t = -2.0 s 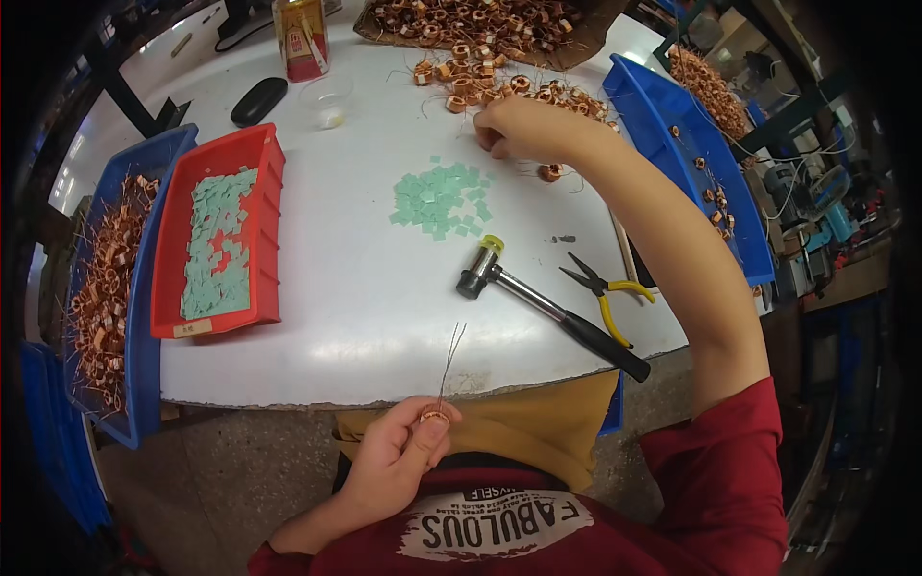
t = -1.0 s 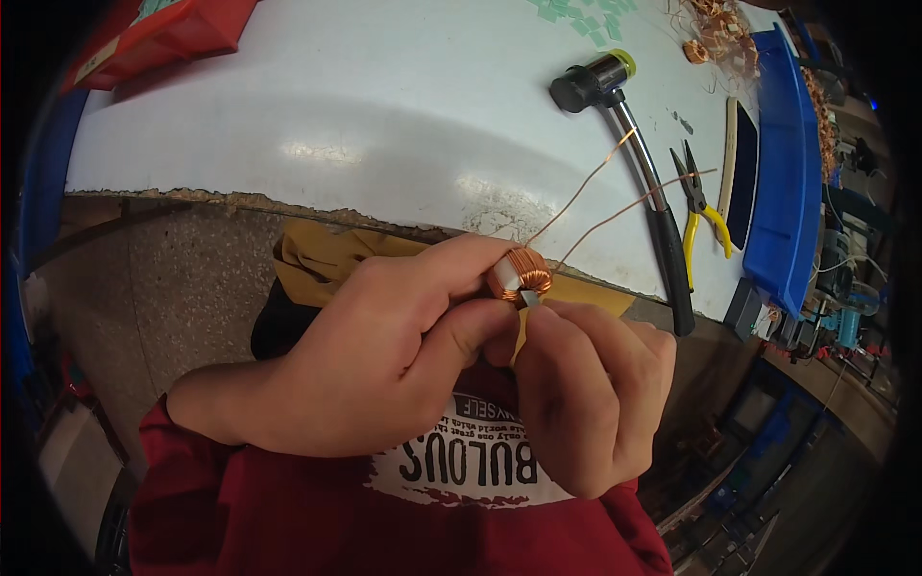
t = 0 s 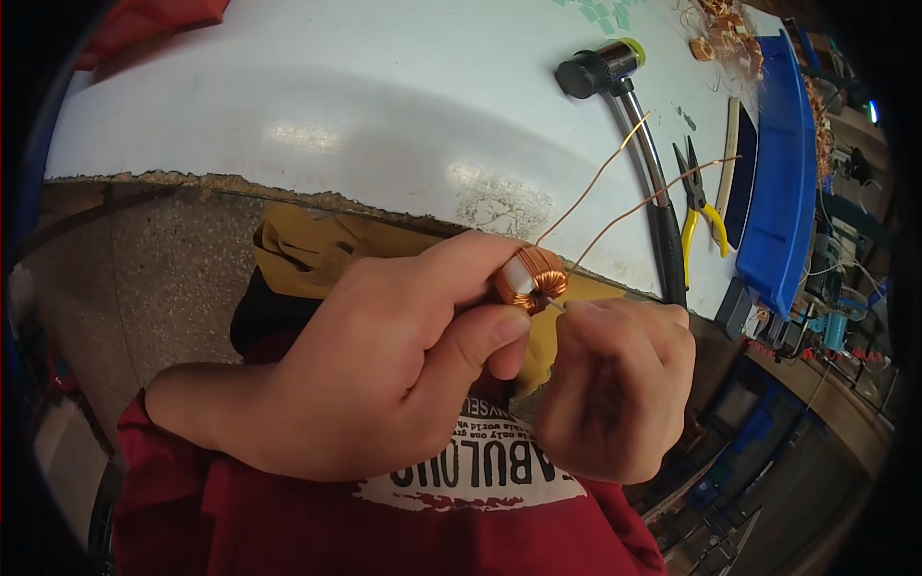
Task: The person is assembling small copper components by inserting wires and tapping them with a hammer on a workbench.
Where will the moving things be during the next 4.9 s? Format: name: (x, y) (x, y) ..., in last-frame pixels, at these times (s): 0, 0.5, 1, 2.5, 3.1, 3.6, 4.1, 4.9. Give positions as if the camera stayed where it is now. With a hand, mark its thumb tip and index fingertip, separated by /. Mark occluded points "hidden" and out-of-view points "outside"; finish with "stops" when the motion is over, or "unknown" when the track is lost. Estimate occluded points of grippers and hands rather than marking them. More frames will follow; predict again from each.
copper wire coil: (532, 279) (531, 272) (528, 264) (358, 188) (384, 234) (379, 195) (406, 186) (403, 178)
hammer with yellow and black head: (650, 164) (650, 164) (650, 164) (744, 274) (812, 333) (596, 235) (726, 283) (611, 232)
left hand: (495, 325)/(542, 273) (494, 320)/(532, 289) (475, 306)/(526, 259) (344, 190)/(388, 193) (354, 268)/(412, 237) (363, 217)/(389, 219) (392, 212)/(421, 232) (400, 219)/(425, 244)
right hand: (562, 317)/(573, 317) (549, 308)/(552, 304) (534, 294)/(533, 286) (712, 302)/(692, 260) (781, 353)/(765, 300) (593, 305)/(588, 302) (605, 285)/(606, 274) (634, 291)/(636, 303)

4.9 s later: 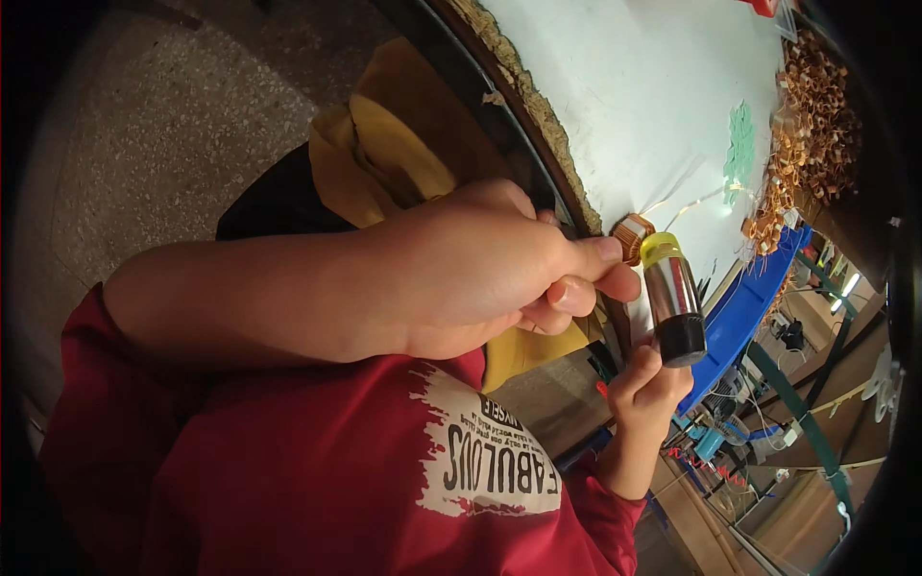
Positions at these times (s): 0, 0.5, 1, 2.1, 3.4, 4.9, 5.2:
copper wire coil: (631, 238) (613, 234) (564, 278) (601, 287) (595, 328) hidden (754, 351)
hammer with yellow and black head: (666, 324) (705, 317) (662, 288) (654, 299) stops
small green spacer: hidden hidden (629, 317) (672, 338) hidden hidden hidden
left hand: (606, 258)/(617, 290) (598, 250)/(614, 280) (603, 320)/(579, 322) (626, 326)/(655, 351) (605, 348)/(596, 335) (572, 326)/(556, 321) (564, 330)/(557, 329)
right hand: (666, 365)/(648, 370) (675, 345)/(660, 340) (652, 307)/(677, 316) (575, 352)/(596, 350) (620, 379)/(651, 343) (766, 383)/(764, 388) (763, 306)/(771, 306)

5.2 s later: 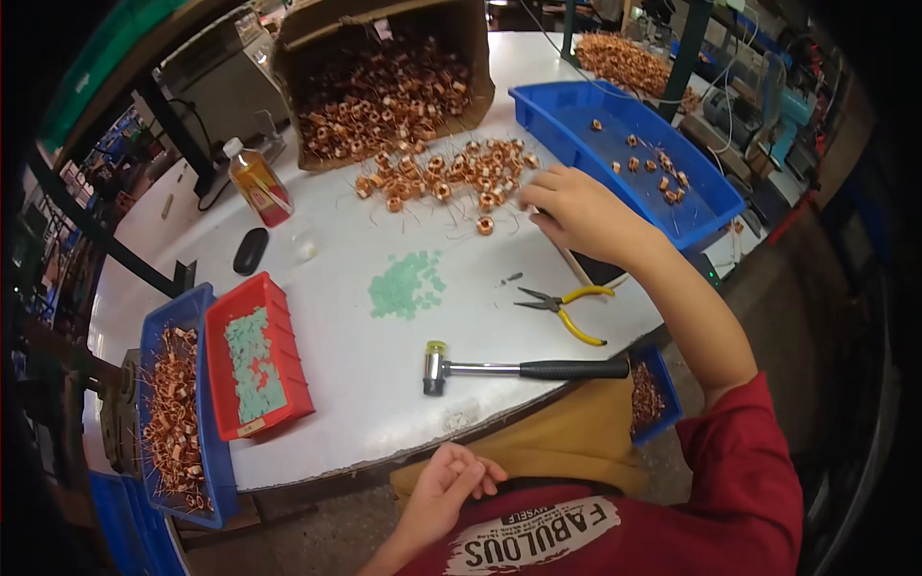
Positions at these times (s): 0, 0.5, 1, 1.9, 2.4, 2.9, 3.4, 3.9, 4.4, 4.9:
copper wire coil: (486, 225) (468, 258) (444, 305) (483, 403) (487, 457) (484, 453) (499, 465) (500, 459) (498, 479) (498, 488)
left hand: (478, 465)/(476, 469) (468, 474)/(464, 474) (440, 375)/(421, 347) (493, 423)/(486, 381) (481, 461)/(497, 431) (476, 459)/(495, 436) (502, 478)/(510, 439) (500, 479)/(511, 442) (486, 492)/(516, 463) (489, 503)/(518, 474)
right hand: (540, 210)/(534, 203) (484, 233)/(471, 229) (471, 298)/(463, 290) (498, 393)/(495, 387) (528, 439)/(505, 403) (535, 439)/(530, 426) (527, 436)/(527, 422) (526, 541)/(536, 518) (469, 394)/(487, 434) (474, 417)/(478, 444)

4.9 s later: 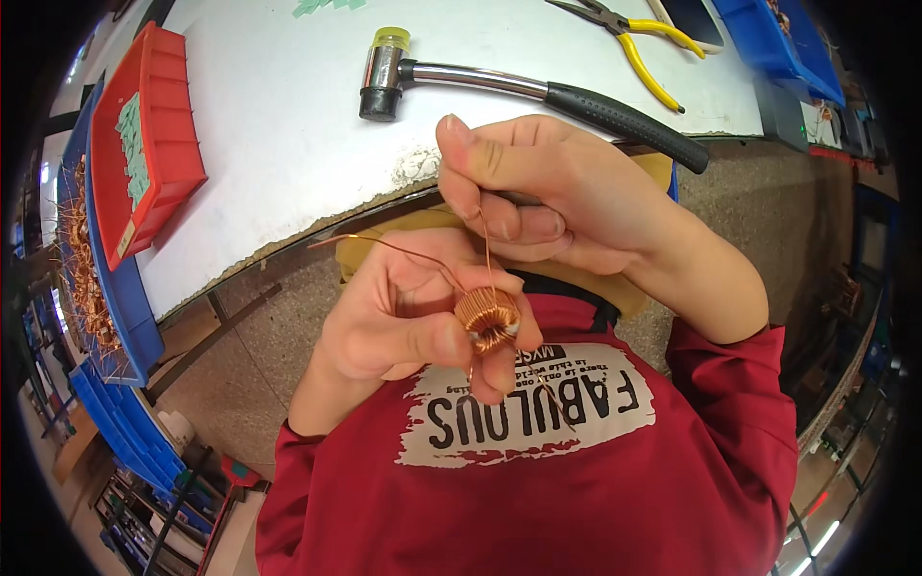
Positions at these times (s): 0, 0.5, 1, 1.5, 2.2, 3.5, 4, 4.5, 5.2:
copper wire coil: (487, 320) (441, 240) (437, 234) (464, 218) (492, 263) (307, 170) (337, 181) (356, 164) (487, 212)
left hand: (464, 344)/(526, 288) (421, 277)/(459, 185) (417, 260)/(449, 182) (477, 238)/(475, 150) (520, 286)/(487, 219) (314, 192)/(289, 225) (316, 185)/(330, 216) (339, 172)/(315, 203) (494, 233)/(497, 192)
right hand: (453, 154)/(455, 214) (539, 301)/(533, 293) (498, 376)/(492, 352) (538, 376)/(521, 339) (390, 227)/(453, 245) (444, 241)/(404, 228) (449, 221)/(432, 224) (456, 251)/(435, 234) (508, 154)/(488, 176)

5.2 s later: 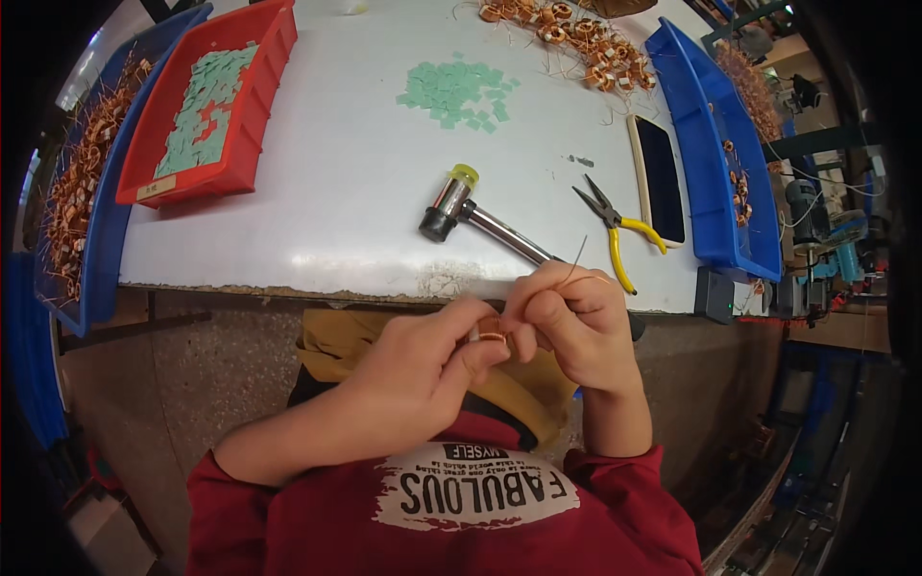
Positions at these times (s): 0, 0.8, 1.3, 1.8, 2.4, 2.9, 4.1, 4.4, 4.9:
copper wire coil: (490, 336) (423, 333) (434, 315) (447, 326) (461, 336) (462, 338) (459, 331) (456, 331) (428, 300)
hammer with yellow and black head: (527, 249) (527, 249) (527, 249) (527, 249) (527, 249) (527, 249) (527, 249) (558, 235) (729, 293)
small green spacer: hidden (504, 112) (509, 197) (510, 350) (469, 352) (467, 349) hidden hidden hidden
left hand: (486, 352)/(497, 323) (430, 335)/(449, 343) (428, 342)/(459, 320) (438, 345)/(467, 319) (440, 373)/(473, 332) (437, 376)/(470, 334) (459, 361)/(461, 311) (450, 363)/(455, 321) (429, 329)/(452, 308)
right hand: (521, 300)/(504, 311) (529, 112)/(524, 104) (583, 201)/(587, 199) (502, 356)/(499, 331) (465, 374)/(460, 363) (463, 371)/(457, 356) (574, 280)/(588, 240) (587, 280)/(598, 252) (744, 330)/(708, 320)

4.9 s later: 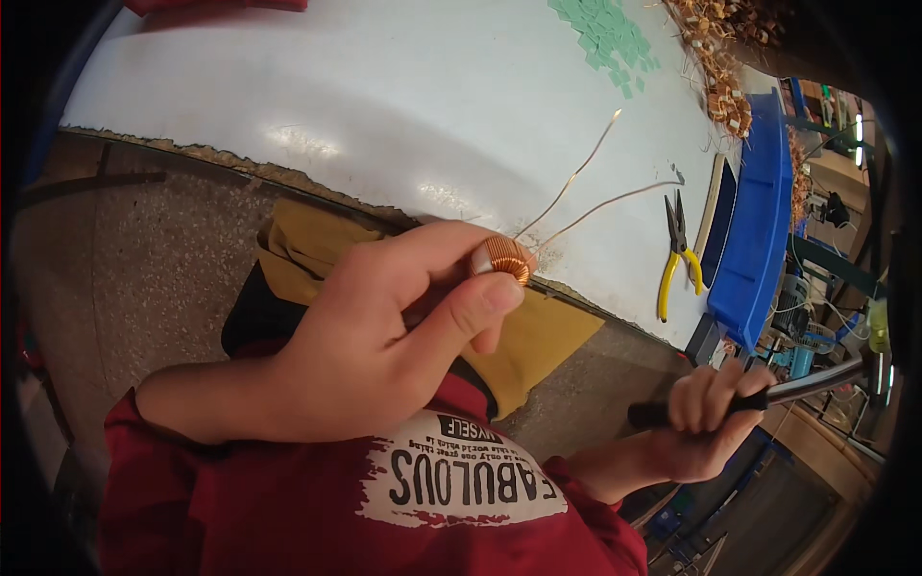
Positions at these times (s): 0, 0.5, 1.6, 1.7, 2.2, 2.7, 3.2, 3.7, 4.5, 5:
copper wire coil: (503, 264) (486, 257) (504, 241) (496, 243) (494, 237) (500, 278) (533, 297) (529, 305) (659, 311) (826, 434)
hammer with yellow and black head: (785, 392) (632, 341) (679, 315) (633, 303) (633, 293) (676, 235) (625, 198) (613, 202) stops
small green spacer: hidden (492, 262) hidden hidden hidden hidden (532, 299) hidden hidden hidden
left hand: (498, 306)/(526, 284) (463, 264)/(485, 292) (484, 252)/(506, 280) (480, 255)/(503, 288) (475, 242)/(499, 279) (449, 303)/(439, 324) (480, 300)/(472, 345) (512, 328)/(482, 303) (523, 287)/(520, 249) (525, 241)/(535, 213)
right hand: (768, 417)/(741, 391) (606, 387)/(612, 374) (632, 360)/(633, 348) (623, 351)/(633, 324) (645, 334)/(652, 333) (659, 278)/(660, 279) (617, 282)/(654, 267) (534, 337)/(592, 239) (663, 318)/(695, 281) (819, 443)/(835, 445)

